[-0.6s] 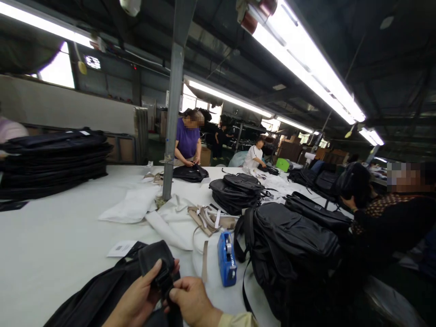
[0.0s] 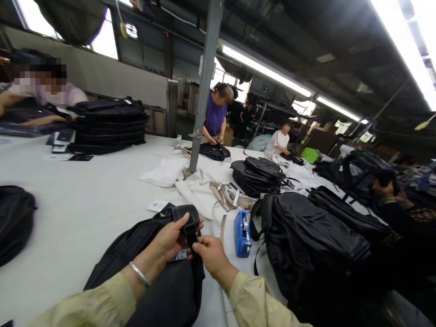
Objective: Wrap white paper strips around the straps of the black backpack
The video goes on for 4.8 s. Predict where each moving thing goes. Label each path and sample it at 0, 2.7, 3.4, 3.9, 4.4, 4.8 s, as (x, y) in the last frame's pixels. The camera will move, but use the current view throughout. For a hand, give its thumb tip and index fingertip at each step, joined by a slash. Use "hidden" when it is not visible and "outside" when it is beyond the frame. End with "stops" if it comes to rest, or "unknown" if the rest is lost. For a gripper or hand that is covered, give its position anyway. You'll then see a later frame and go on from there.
black backpack: (151, 272) (174, 227) (165, 249) (156, 270) (152, 276) (152, 276)
white paper strip with brown back: (214, 209) hidden (202, 225) (204, 305) (193, 310) (179, 294)
left hand: (192, 215)/(199, 219) (227, 202)/(227, 201) unknown

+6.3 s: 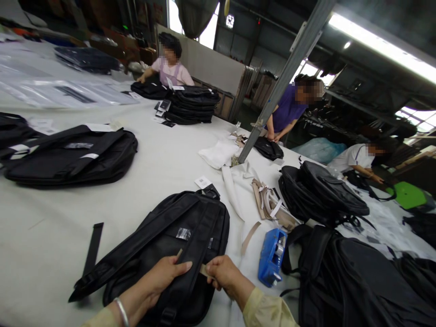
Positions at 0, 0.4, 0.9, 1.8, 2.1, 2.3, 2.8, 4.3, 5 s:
white paper strip with brown back: (202, 269) (190, 259) (185, 255) (185, 258) (188, 256) (187, 256) (190, 263) (185, 254) (192, 256)
left hand: (195, 263)/(194, 266) (194, 265)/(192, 269) (190, 256)/(192, 263) (186, 257)/(188, 268) (190, 258)/(191, 266) (187, 258)/(189, 265) (190, 261)/(187, 267) (187, 255)/(191, 262) (192, 254)/(190, 261)
right hand: (208, 270)/(206, 273) (205, 268)/(206, 263) (184, 250)/(180, 246) (186, 267)/(188, 264) (189, 264)/(190, 257) (190, 263)/(180, 240) (183, 257)/(184, 259) (185, 261)/(182, 258) (190, 261)/(189, 253)

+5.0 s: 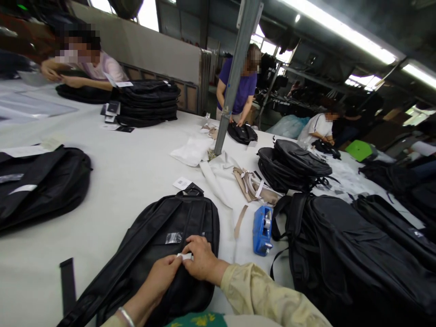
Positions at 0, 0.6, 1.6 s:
right hand: (184, 262)/(181, 256) (189, 258)/(188, 249) unknown

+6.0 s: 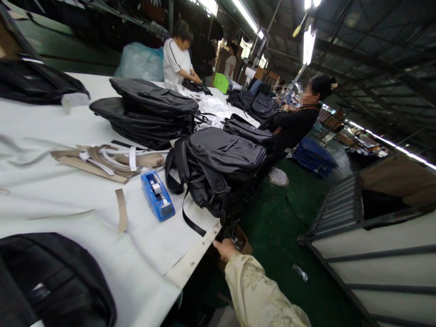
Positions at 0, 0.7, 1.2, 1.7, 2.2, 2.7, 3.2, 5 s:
piece of clear tape: hidden hidden (163, 209) (157, 228) outside outside outside hidden
right hand: (215, 249)/(221, 248) (164, 198)/(165, 202) (166, 211)/(167, 210) (157, 232)/(157, 234) outside outside outside unknown

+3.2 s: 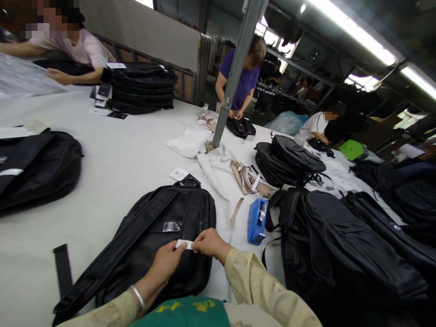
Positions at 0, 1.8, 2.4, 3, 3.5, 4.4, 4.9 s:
black backpack: (163, 245) hidden (181, 238) (166, 253) (168, 250) (152, 256) (157, 252)
white paper strip with brown back: (185, 244) hidden (211, 231) stops

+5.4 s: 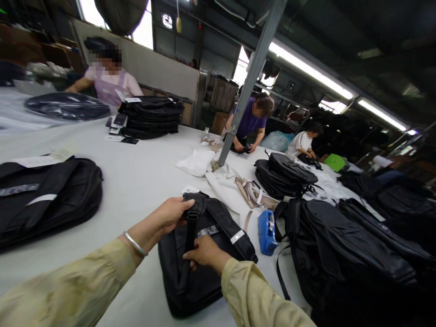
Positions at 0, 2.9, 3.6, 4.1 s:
black backpack: (203, 254) (203, 237) stops
white paper strip with brown back: (247, 221) (242, 213) (174, 274) (166, 271)
left hand: (201, 202)/(195, 206) (182, 249)/(178, 255) (173, 252)/(169, 261) (170, 248)/(161, 259)
right hand: (185, 258)/(188, 259) (246, 217)/(245, 218) (183, 280)/(185, 286) (161, 274)/(167, 281)

